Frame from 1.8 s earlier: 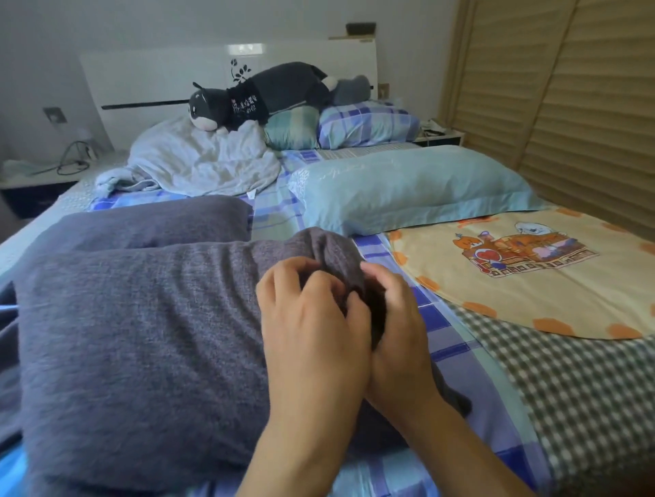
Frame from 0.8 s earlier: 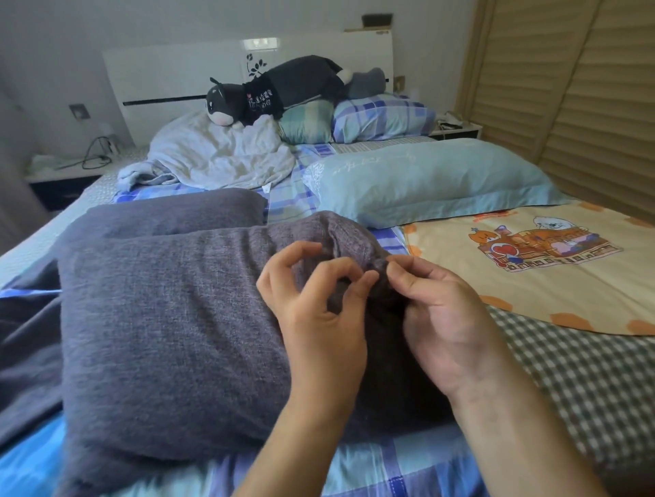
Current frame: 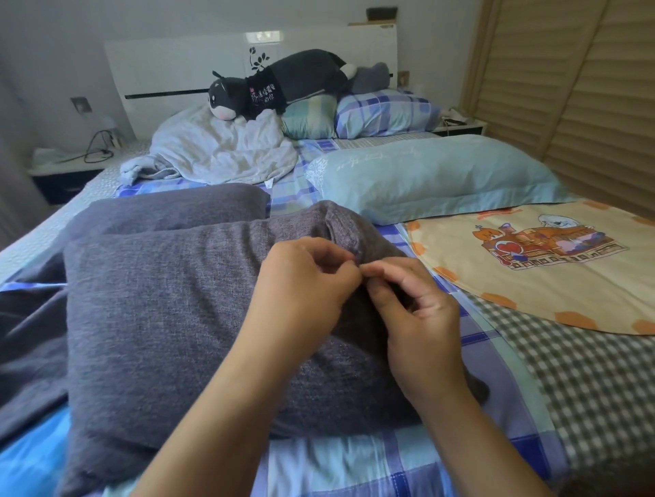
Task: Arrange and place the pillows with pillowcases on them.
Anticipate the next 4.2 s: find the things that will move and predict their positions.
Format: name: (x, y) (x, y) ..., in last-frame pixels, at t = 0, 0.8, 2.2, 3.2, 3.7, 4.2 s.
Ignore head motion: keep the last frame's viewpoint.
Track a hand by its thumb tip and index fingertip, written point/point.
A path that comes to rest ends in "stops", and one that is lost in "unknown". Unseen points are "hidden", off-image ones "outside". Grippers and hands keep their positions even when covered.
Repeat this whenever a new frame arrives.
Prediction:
dark gray pillow: (256, 333) (255, 333) (198, 374) (131, 365) (265, 297) (244, 319)
left hand: (351, 262)/(358, 263) (363, 226)/(362, 210) (52, 318)/(32, 309) outside (115, 376)/(109, 367) outside/(115, 493)
right hand: (370, 281)/(361, 269) (392, 254)/(393, 247) outside outside/(20, 274) (297, 354)/(296, 296) (302, 365)/(289, 312)

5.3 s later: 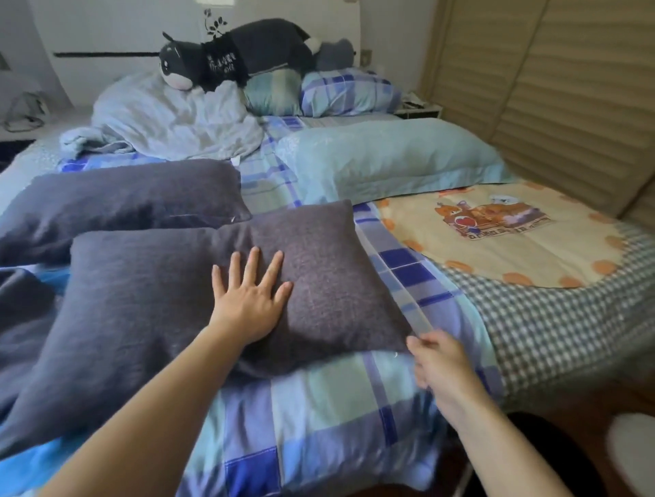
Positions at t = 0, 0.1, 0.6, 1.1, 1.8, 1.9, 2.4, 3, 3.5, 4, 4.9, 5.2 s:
dark gray pillow: (225, 302) (223, 305) (235, 311) (252, 324) (249, 302) (247, 304) (299, 288) (344, 316) (346, 319) (336, 323) (302, 309) (328, 242)
left hand: (287, 283)/(278, 254) (288, 294)/(278, 270) (165, 250)/(156, 260) (212, 267)/(184, 275) (157, 275)/(146, 256) (133, 287)/(125, 278) (161, 274)/(167, 299) (119, 301)/(130, 314) (123, 269)/(136, 279) (240, 259)/(231, 237) (184, 313)/(143, 334) (209, 197)/(202, 225)
right hand: (417, 344)/(419, 350) (448, 340)/(443, 338) (275, 254)/(300, 255) (265, 253)/(290, 246) (231, 253)/(242, 233) (276, 251)/(291, 236) (397, 201)/(423, 218) (296, 296)/(289, 274) (302, 304)/(294, 279) (296, 303)/(294, 276) (430, 268)/(480, 275) (491, 181)/(511, 198)

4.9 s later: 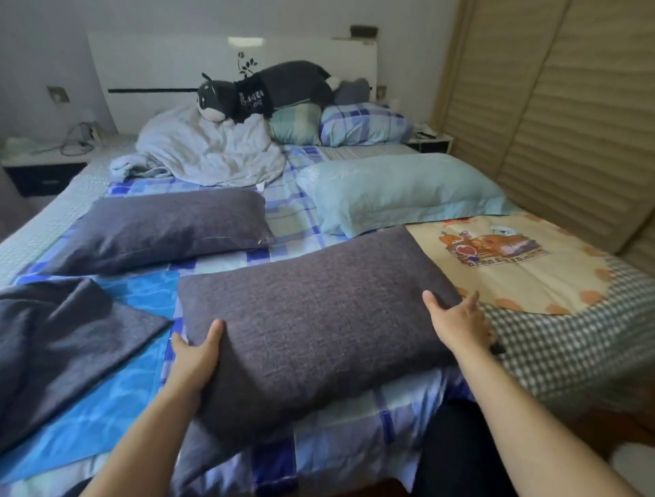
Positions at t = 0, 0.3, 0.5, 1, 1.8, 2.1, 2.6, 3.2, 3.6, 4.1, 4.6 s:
dark gray pillow: (317, 323) (350, 264) (430, 209) (477, 227) (452, 232) stops
dark gray pillow: (169, 229) (169, 229) (169, 229) (169, 229) (158, 221) (240, 254) (227, 302) (240, 322) (242, 316) (260, 310) (256, 317)
left hand: (226, 320)/(190, 336) (254, 232)/(245, 252) (349, 164)/(330, 181) (300, 287)/(293, 271) (201, 323)/(192, 312) (192, 327)/(195, 335) (290, 262)/(288, 245) (287, 370)/(274, 322) (290, 365)/(277, 319) (232, 364)/(216, 350) (303, 453)/(293, 491)
right hand: (427, 292)/(471, 299) (476, 223)/(494, 237) (544, 173)/(575, 162) (436, 242)/(445, 235) (221, 208)/(232, 210) (331, 251)/(336, 246) (280, 411)/(281, 408) (368, 301)/(364, 302) (363, 287)/(360, 296) (365, 305)/(375, 299) (315, 328)/(307, 341)

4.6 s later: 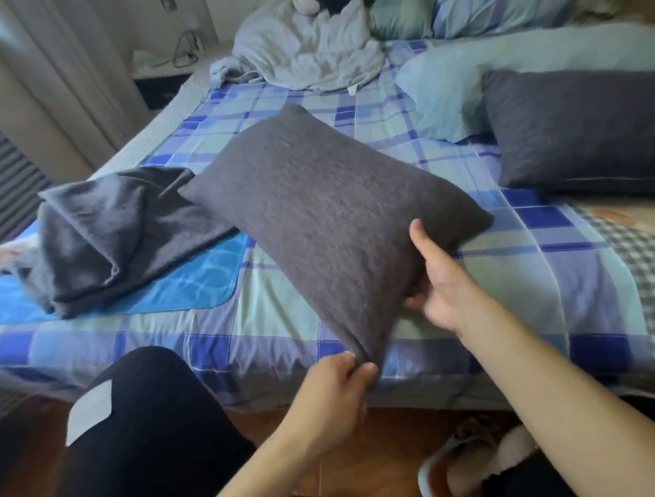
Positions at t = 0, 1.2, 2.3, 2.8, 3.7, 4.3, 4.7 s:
dark gray pillow: (333, 210) (323, 202) (179, 172) (260, 197) (277, 203) (253, 206) (189, 207)
left hand: (369, 355)/(354, 386) (200, 311)/(191, 329) (195, 181)/(197, 178) (204, 212)/(201, 208) (167, 175)/(146, 181) (193, 196)/(191, 211) (198, 201)/(218, 196)
right hand: (400, 228)/(387, 245) (375, 193)/(389, 207) (261, 209)/(286, 191) (256, 215)/(281, 202) (261, 214)/(287, 203) (258, 213)/(285, 199) (268, 213)/(293, 198)

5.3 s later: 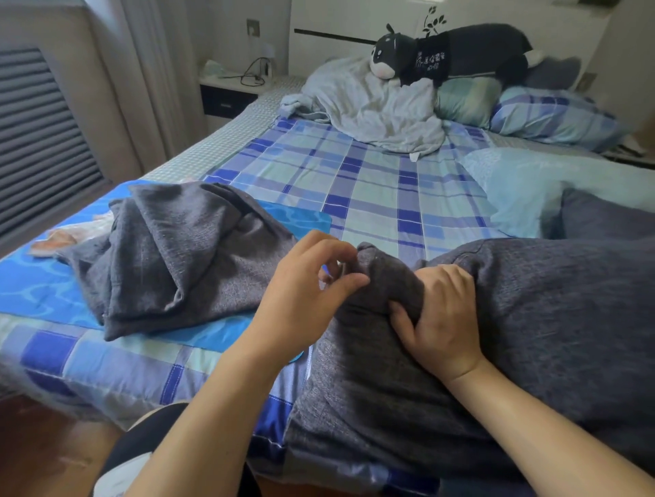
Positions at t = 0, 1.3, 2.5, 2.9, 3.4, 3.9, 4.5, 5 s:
left hand: (363, 276)/(356, 265) (356, 274)/(354, 239) (354, 279)/(341, 256) (362, 265)/(353, 237) (348, 260)/(353, 256) (332, 254)/(327, 260) (317, 237)/(329, 239) (327, 239)/(337, 236)
right hand: (396, 289)/(416, 279) (388, 286)/(410, 277) (393, 285)/(414, 276) (391, 282)/(412, 273) (388, 279)/(411, 273) (377, 280)/(400, 278) (393, 278)/(414, 271) (390, 283)/(410, 277)

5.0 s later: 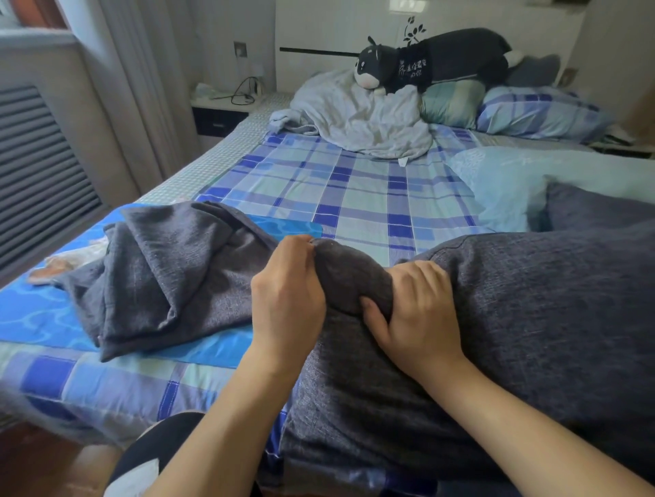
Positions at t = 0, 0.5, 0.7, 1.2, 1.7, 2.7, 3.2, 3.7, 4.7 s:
dark gray pillow: (496, 354) (491, 352) (492, 353) (492, 331) (491, 333) (398, 207) outside outside (450, 199)
left hand: (302, 249)/(311, 245) (318, 258)/(291, 245) (310, 255)/(310, 232) (260, 207)/(254, 201) (343, 294)/(337, 310) (380, 262)/(369, 255) (384, 19)/(390, 18) outside (372, 255)/(356, 271)
right hand: (369, 287)/(391, 280) (372, 285)/(389, 274) (371, 287)/(389, 274) (394, 229)/(409, 206) (558, 331)/(576, 319) (527, 194)/(515, 200) outside outside (455, 167)/(461, 171)

